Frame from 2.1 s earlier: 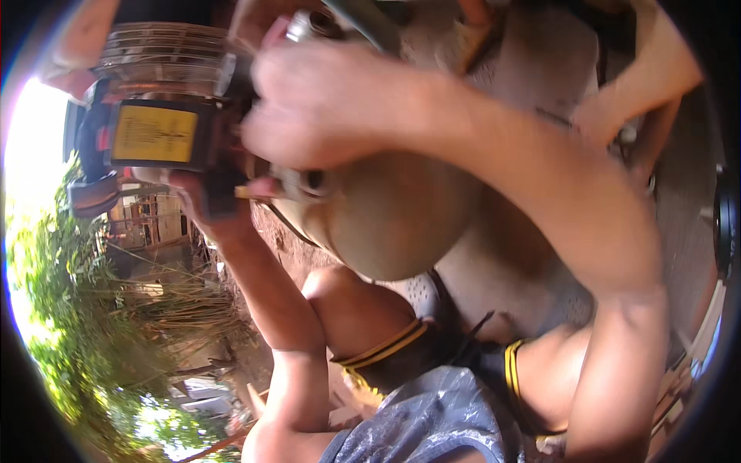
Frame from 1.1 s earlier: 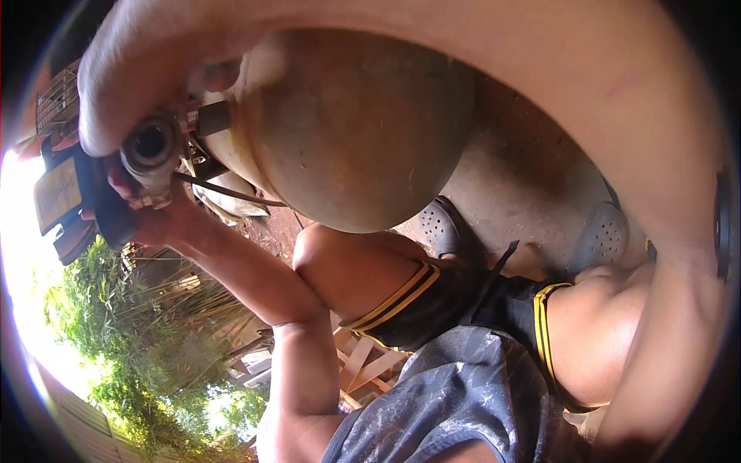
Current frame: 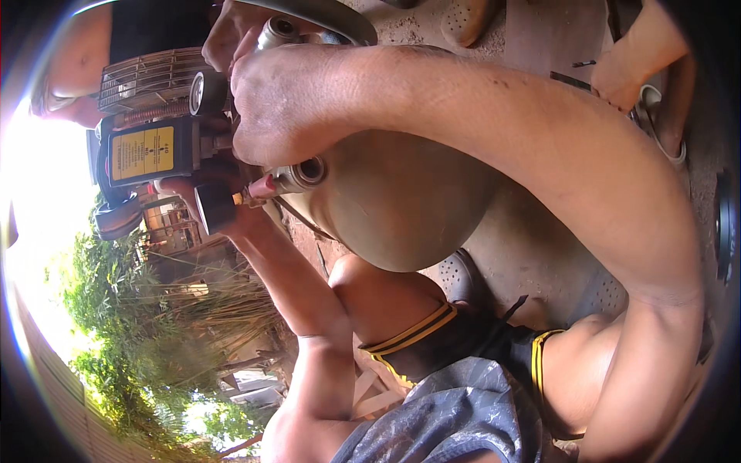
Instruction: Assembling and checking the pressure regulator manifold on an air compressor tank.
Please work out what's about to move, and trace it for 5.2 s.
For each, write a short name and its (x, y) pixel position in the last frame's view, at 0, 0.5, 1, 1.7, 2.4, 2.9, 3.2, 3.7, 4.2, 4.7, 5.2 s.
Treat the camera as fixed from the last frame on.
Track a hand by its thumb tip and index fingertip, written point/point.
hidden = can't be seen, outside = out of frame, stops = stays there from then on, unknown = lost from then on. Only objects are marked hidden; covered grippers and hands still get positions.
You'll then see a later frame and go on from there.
regulator manifold with two gauges and red valves: (241, 145) (237, 148) (240, 145) (244, 139) (249, 130) (251, 132) (251, 136) (246, 132) (247, 132) (246, 136) (243, 137)
black pressure switch box with yellow label and red button: (150, 152) (158, 178) (155, 170) (163, 170) (171, 148) (170, 145) (173, 162) (175, 165) (175, 164) (161, 169) (162, 171)
left hand: (160, 195)/(171, 144) (161, 192)/(169, 137) (167, 216)/(166, 138) (158, 192)/(180, 131) (177, 187)/(194, 128) (180, 192)/(195, 134) (179, 197)/(189, 125) (191, 186)/(200, 131) (191, 185)/(201, 135) (195, 182)/(200, 141) (189, 183)/(196, 140)
right hand: (275, 152)/(282, 122) (287, 144)/(291, 125) (247, 136)/(275, 132) (247, 129)/(264, 128) (250, 123)/(268, 134) (252, 135)/(278, 127) (254, 134)/(279, 125) (250, 134)/(271, 133) (242, 134)/(261, 136) (251, 131)/(266, 129) (246, 126)/(257, 124)

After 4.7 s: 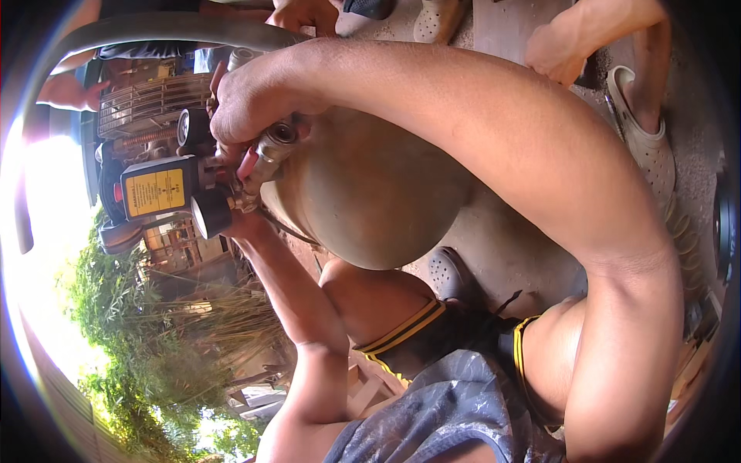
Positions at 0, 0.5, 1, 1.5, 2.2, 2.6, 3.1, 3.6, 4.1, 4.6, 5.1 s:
regulator manifold with two gauges and red valves: (232, 156) (229, 157) (229, 161) (228, 161) (242, 159) (240, 149) (245, 140) (241, 143) (248, 140) (233, 136) (227, 139)
black pressure switch box with yellow label and red button: (160, 188) (161, 189) (152, 194) (164, 188) (190, 181) (196, 167) (202, 153) (203, 151) (208, 149) (203, 144) (200, 143)
left hand: (191, 198)/(195, 161) (186, 200)/(191, 160) (199, 183)/(196, 159) (206, 181)/(199, 157) (197, 195)/(207, 149) (200, 198)/(208, 142) (203, 187)/(217, 140) (204, 186)/(216, 139) (208, 180)/(220, 136) stops
right hand: (236, 152)/(249, 149) (231, 147)/(241, 145) (218, 147)/(228, 159) (223, 153)/(237, 155) (253, 163)/(261, 145) (241, 157)/(250, 158) (244, 153)/(246, 148) (234, 151)/(243, 152) (249, 147)/(251, 149) (273, 162)/(267, 176) (272, 181)/(268, 198)

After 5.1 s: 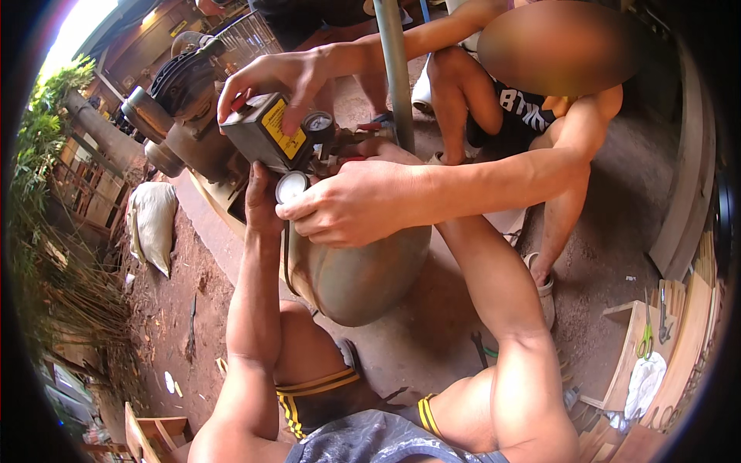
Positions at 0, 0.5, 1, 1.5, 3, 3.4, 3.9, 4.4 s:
regulator manifold with two gauges and red valves: (324, 160) (315, 164) (310, 172) (312, 156) (314, 184) (313, 184) (319, 187) (339, 189)
black pressure switch box with yellow label and red button: (267, 133) (266, 125) (264, 125) (253, 133) (265, 130) (262, 131) (272, 133) (293, 125)
left hand: (248, 163)/(276, 142) (249, 158)/(267, 140) (242, 166)/(265, 149) (232, 177)/(265, 155) (237, 165)/(264, 140) (263, 174)/(272, 170) (299, 206)/(293, 197) (311, 204)/(309, 189)
right hand: (332, 211)/(313, 219) (313, 208)/(298, 214) (303, 201)/(289, 195) (284, 231)/(269, 227) (313, 193)/(312, 179) (312, 192)/(311, 179) (312, 194)/(308, 179) (325, 187)/(335, 187)

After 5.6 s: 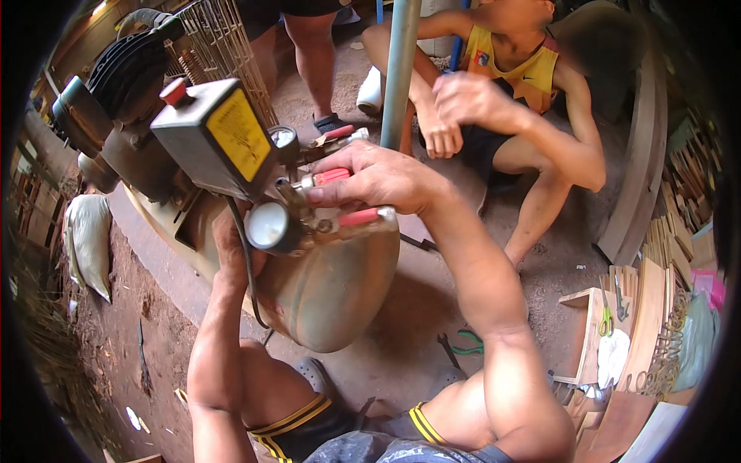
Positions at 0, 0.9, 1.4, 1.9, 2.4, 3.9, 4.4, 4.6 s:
regulator manifold with two gauges and red valves: (307, 189) (435, 298) (447, 302) stops
black pressure switch box with yellow label and red button: (217, 137) (255, 162) (252, 161) (294, 148) (266, 145) (296, 133) (294, 131) (287, 138)
left hand: (263, 211)/(262, 204) (276, 213)/(276, 221) (276, 212)/(278, 211) (291, 217)/(288, 215) (291, 225)/(290, 204) (283, 235)/(289, 209) (276, 236)/(284, 216) (276, 237)/(281, 220)
right hand: (306, 199)/(307, 203) (437, 302)/(432, 290) (442, 308)/(438, 300) (433, 312)/(435, 289) (245, 191)/(273, 112) (275, 174)/(297, 112) (274, 175)/(299, 108) (268, 181)/(295, 109)

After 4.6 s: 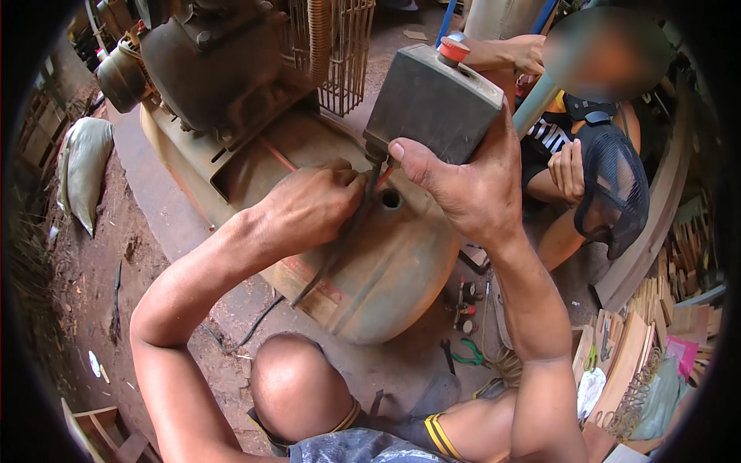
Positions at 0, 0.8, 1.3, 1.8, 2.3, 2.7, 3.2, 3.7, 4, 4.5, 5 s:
black pressure switch box with yellow label and red button: (435, 106) (421, 132) (416, 124) (421, 112) (428, 112) (426, 112) (422, 115) (393, 114) (410, 121) (399, 125) (318, 84)
left hand: (342, 209)/(353, 191) (346, 223)/(348, 199) (355, 219)/(342, 206) (347, 220)/(342, 206) (353, 217)/(342, 207) (351, 216)/(333, 211) (354, 213)/(336, 212) (340, 214)/(332, 202) (306, 216)/(306, 188) (366, 184)/(338, 73) (267, 104)/(296, 87)
right hand: (400, 146)/(448, 80) (375, 173)/(429, 100) (380, 165)/(424, 100) (378, 155)/(430, 89) (385, 157)/(436, 89) (385, 158)/(433, 94) (379, 160)/(432, 95) (365, 158)/(421, 86) (369, 162)/(423, 98) (498, 245)/(504, 175) (481, 316)/(490, 305)

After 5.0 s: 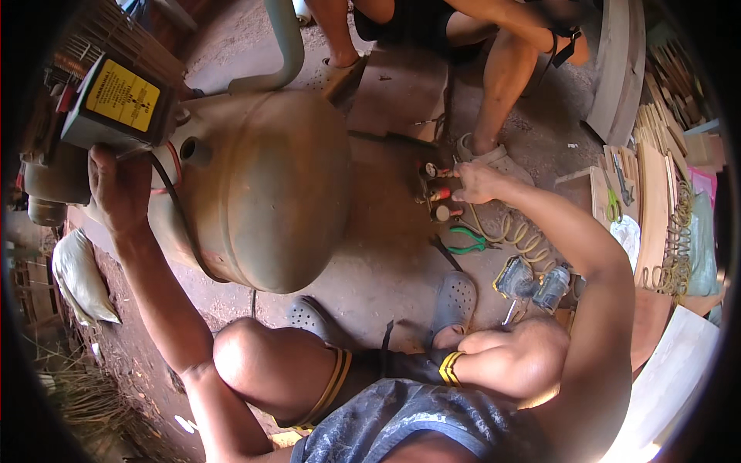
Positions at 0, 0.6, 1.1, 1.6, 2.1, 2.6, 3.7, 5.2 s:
regulator manifold with two gauges and red valves: (438, 191) (440, 193) (431, 200) (300, 138) (253, 99) (211, 128) (148, 148) (152, 141)
black pressure switch box with yellow label and red button: (120, 106) (129, 111) (132, 112) (129, 98) (138, 80) (121, 92) (77, 94) (75, 109)
left hand: (95, 157)/(110, 123) (66, 149)/(98, 86) (57, 164)/(99, 87) (60, 136)/(110, 62) (67, 101)/(113, 51) (50, 127)/(97, 64) unknown
right hand: (456, 196)/(462, 181) (442, 207)/(444, 193) (431, 209)/(435, 200) (290, 148)/(280, 113) (218, 115)/(226, 91) (192, 144)/(187, 116) (239, 115)/(236, 98) (204, 153)/(211, 135)

